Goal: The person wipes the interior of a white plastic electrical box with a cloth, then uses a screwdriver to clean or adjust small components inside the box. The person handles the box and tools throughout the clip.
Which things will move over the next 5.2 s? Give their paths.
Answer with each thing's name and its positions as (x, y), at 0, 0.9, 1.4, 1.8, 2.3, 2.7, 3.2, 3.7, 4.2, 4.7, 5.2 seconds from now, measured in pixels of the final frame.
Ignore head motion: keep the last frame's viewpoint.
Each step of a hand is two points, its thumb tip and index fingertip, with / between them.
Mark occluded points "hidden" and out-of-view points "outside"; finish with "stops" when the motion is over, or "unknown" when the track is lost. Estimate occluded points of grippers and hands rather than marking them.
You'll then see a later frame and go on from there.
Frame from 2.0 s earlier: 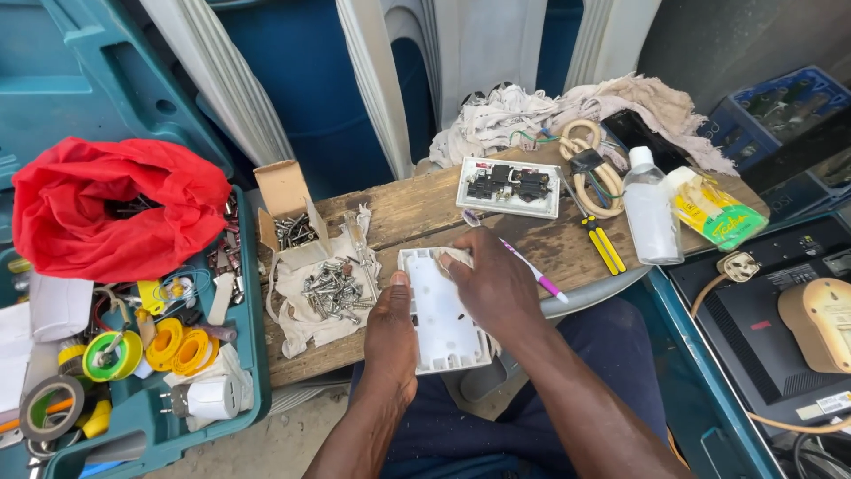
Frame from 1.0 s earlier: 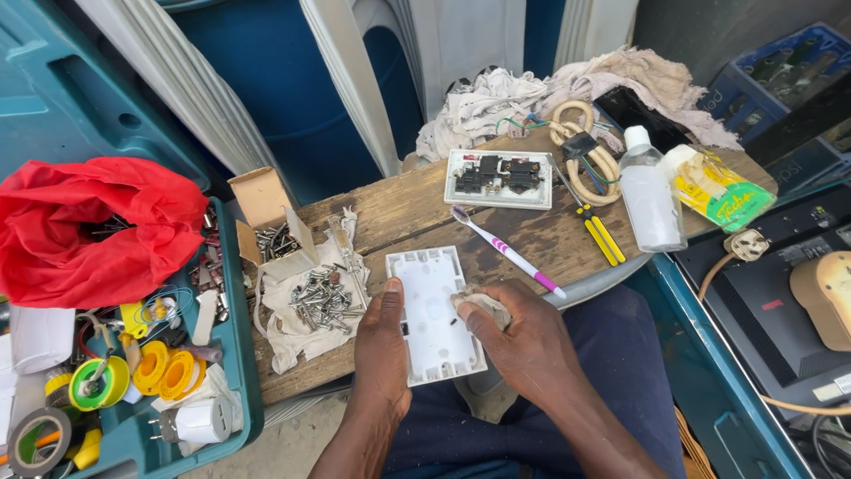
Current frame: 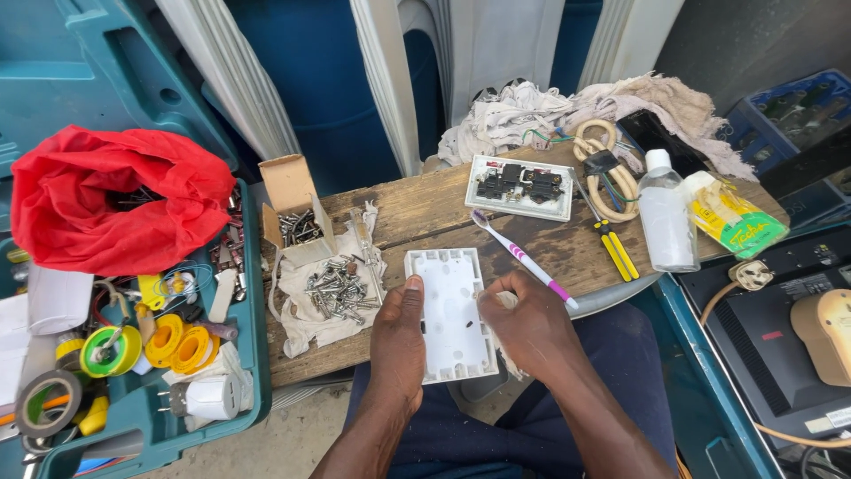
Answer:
white plastic electrical box: (451, 315) (448, 313) (449, 312) (447, 313) (444, 314) (443, 316) (449, 318) (446, 319) (443, 322) (441, 327) (441, 331)
small beige wiping cloth: (500, 309) (498, 314) (485, 299) (451, 299) (436, 289) (425, 276) (452, 302) (448, 304) (435, 290) (430, 282) (421, 280)
left hand: (415, 280)/(435, 285) (413, 281)/(430, 278) (387, 280)/(430, 273) (372, 284)/(433, 275) (403, 284)/(431, 279) (402, 285)/(429, 278) (402, 289)/(432, 284) (402, 288)/(431, 296) (400, 289)/(430, 289) (399, 289)/(429, 292) (399, 289)/(428, 302)
right hand: (481, 295)/(486, 302) (481, 315)/(469, 292) (471, 301)/(473, 279) (434, 303)/(431, 280) (430, 294)/(426, 286) (417, 276)/(421, 274) (446, 265)/(426, 264) (439, 274)/(433, 273) (420, 294)/(416, 277) (427, 293)/(416, 262) (422, 289)/(407, 259)

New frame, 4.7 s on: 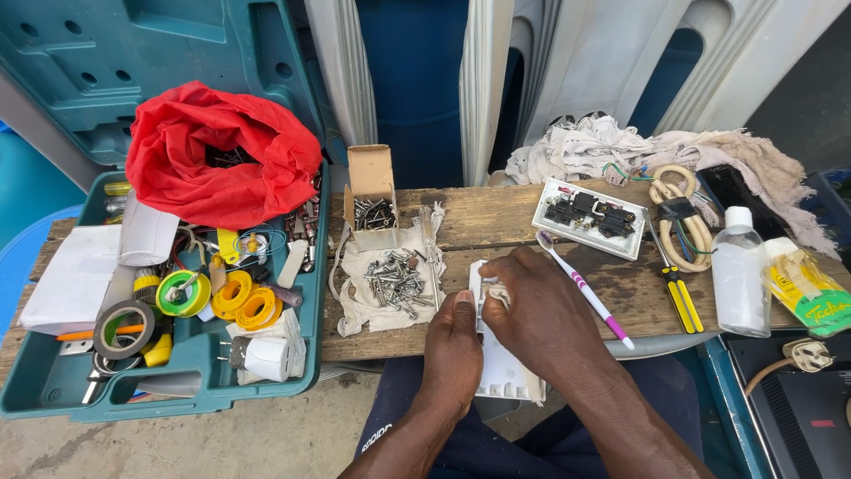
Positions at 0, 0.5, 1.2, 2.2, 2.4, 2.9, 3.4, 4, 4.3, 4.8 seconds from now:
small beige wiping cloth: (496, 293) (488, 289) (489, 284) (487, 297) (500, 303) (486, 275) (545, 347) (536, 276) (551, 322) (549, 414)
left hand: (463, 294)/(491, 303) (463, 294)/(488, 312) (461, 295)/(488, 308) (458, 292)/(475, 289) (460, 294)/(468, 287) (461, 298)/(475, 291) (457, 297)/(475, 292) (455, 294)/(478, 295) (459, 293)/(475, 288) (460, 293)/(483, 291)
right hand: (492, 303)/(485, 271) (488, 298)/(477, 267) (494, 289)/(488, 271) (477, 295)/(475, 283) (486, 298)/(487, 287) (477, 268)/(485, 264) (541, 318)/(528, 314) (534, 280)/(533, 267) (538, 322)/(529, 306) (538, 396)/(526, 385)

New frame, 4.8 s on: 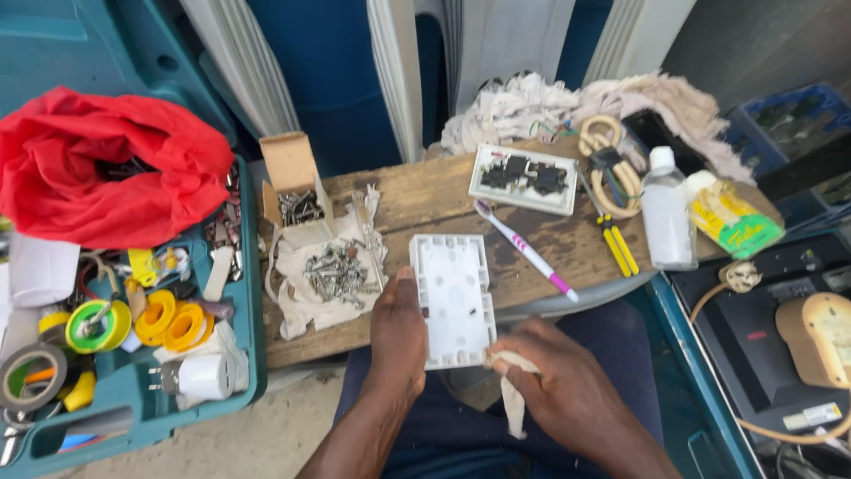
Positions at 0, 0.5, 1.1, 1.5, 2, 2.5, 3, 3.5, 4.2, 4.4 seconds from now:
small beige wiping cloth: (511, 377) (445, 376) (485, 338) (450, 307) (457, 352) (465, 365) (475, 372) (479, 382) (481, 384) (482, 358)
left hand: (407, 272)/(433, 266) (406, 275)/(432, 281) (407, 267)/(431, 264) (411, 269)/(443, 279) (410, 266)/(445, 294) (403, 275)/(427, 279) (419, 273)/(432, 290) (429, 273)/(437, 295) (429, 269)/(440, 288) (424, 270)/(440, 287)
right hand: (498, 362)/(486, 353) (436, 377)/(430, 364) (484, 339)/(474, 321) (448, 316)/(447, 312) (452, 340)/(453, 337) (453, 346)/(448, 340) (459, 353)/(464, 355) (467, 360)/(461, 353) (470, 366)/(455, 354) (470, 342)/(458, 329)

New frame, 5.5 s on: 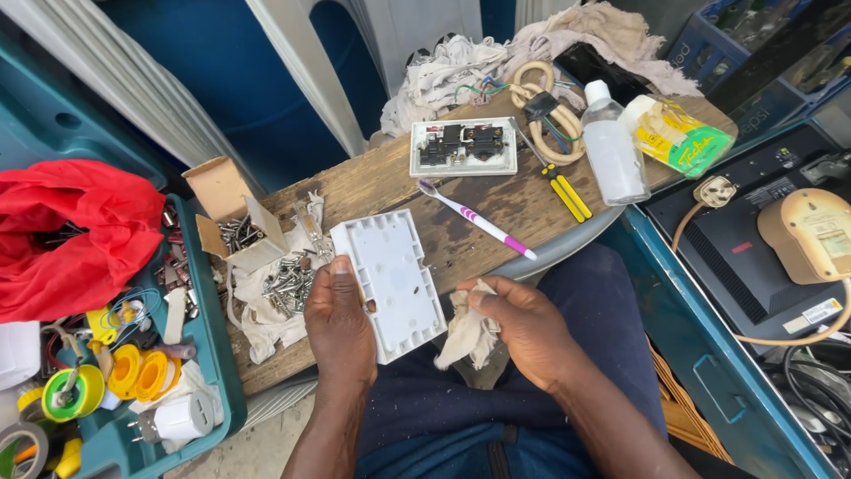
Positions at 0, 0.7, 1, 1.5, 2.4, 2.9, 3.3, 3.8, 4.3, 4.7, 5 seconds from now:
small beige wiping cloth: (469, 326) (456, 316) (447, 326) (446, 320) (447, 334) (444, 344) (439, 333) (452, 370) (432, 372) (428, 379) (435, 378)
left hand: (340, 263)/(365, 272) (356, 260)/(361, 284) (355, 260)/(363, 279) (357, 263)/(365, 281) (351, 265)/(354, 298) (362, 262)/(362, 275) (354, 264)/(360, 280) (373, 278)/(365, 286) (363, 268)/(365, 287) (379, 280)/(371, 288) (396, 286)/(376, 289)
right hand: (472, 300)/(461, 287) (438, 309)/(439, 299) (431, 321)/(429, 312) (433, 306)/(440, 291) (434, 321)/(430, 314) (434, 322)/(430, 317) (422, 333)/(428, 315) (437, 315)/(445, 303) (420, 351)/(413, 340) (419, 333)/(428, 349) (426, 329)/(421, 342)

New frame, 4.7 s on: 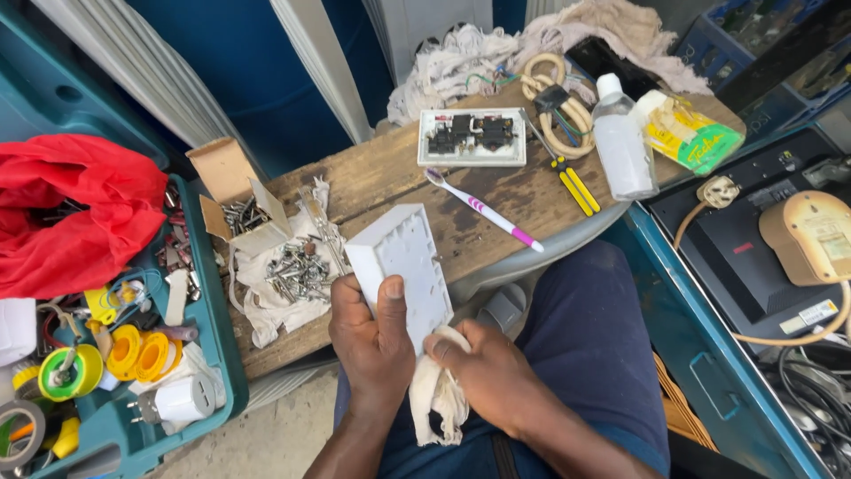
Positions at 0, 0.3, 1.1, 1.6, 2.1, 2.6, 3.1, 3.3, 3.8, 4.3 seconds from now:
white plastic electrical box: (403, 281) (407, 276) (405, 279) (406, 281) (407, 280) (424, 295) (429, 295) (428, 285) (423, 302) (424, 298)
small beige wiping cloth: (437, 389) (444, 387) (445, 368) (451, 342) (442, 332) (487, 305) (491, 297) (495, 283) (450, 292) (540, 246)
left hand: (390, 286)/(381, 293) (409, 292)/(386, 294) (396, 256)/(389, 269) (393, 256)/(387, 270) (367, 252)/(390, 260) (400, 254)/(403, 273) (425, 281)/(413, 252) (428, 300)/(411, 260) (446, 324)/(436, 302) (420, 310)/(404, 255)
right hand: (429, 341)/(437, 357) (435, 336)/(430, 348) (423, 340)/(426, 331) (436, 346)/(448, 341) (426, 334)/(433, 321) (481, 277)/(486, 276) (491, 271)/(491, 261) (502, 261)/(504, 247) (438, 267)/(435, 255) (539, 216)/(530, 209)

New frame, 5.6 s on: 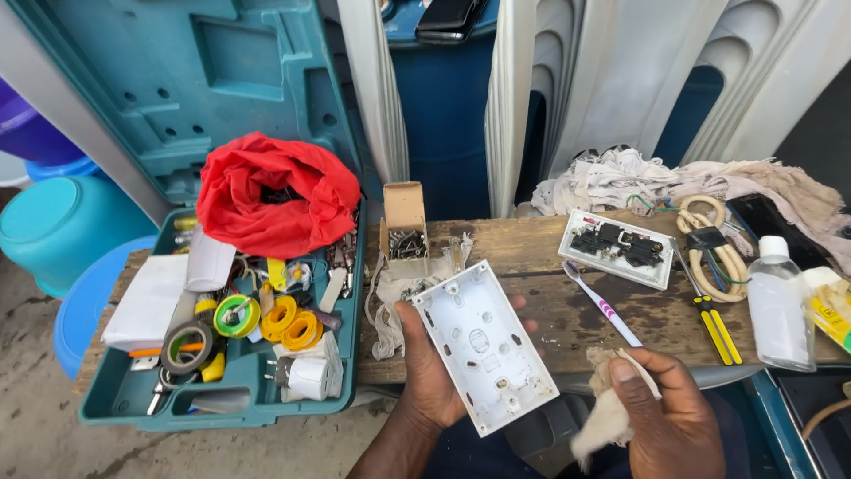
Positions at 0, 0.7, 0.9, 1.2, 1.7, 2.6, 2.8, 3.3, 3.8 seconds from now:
white plastic electrical box: (483, 347) (492, 363) (486, 367) (464, 365) (470, 345) (489, 354) (488, 356) (484, 363) (472, 362)
small beige wiping cloth: (614, 399) (555, 381) (570, 352) (543, 365) (613, 374) (515, 350) (521, 351) (485, 353) (465, 348)
left hand: (398, 312)/(500, 282) (455, 300)/(516, 318) (424, 304)/(509, 306) (382, 310)/(494, 294) (395, 289)/(493, 287) (483, 295)/(482, 304) (463, 287)/(509, 303) (414, 297)/(509, 298) (398, 297)/(491, 327)
right hand: (620, 364)/(624, 352) (547, 354)/(545, 345) (575, 333)/(572, 313) (535, 365)/(523, 339) (615, 358)/(618, 339) (510, 355)/(516, 318) (508, 357)/(515, 330) (499, 369)/(489, 328) (465, 363)/(464, 329)

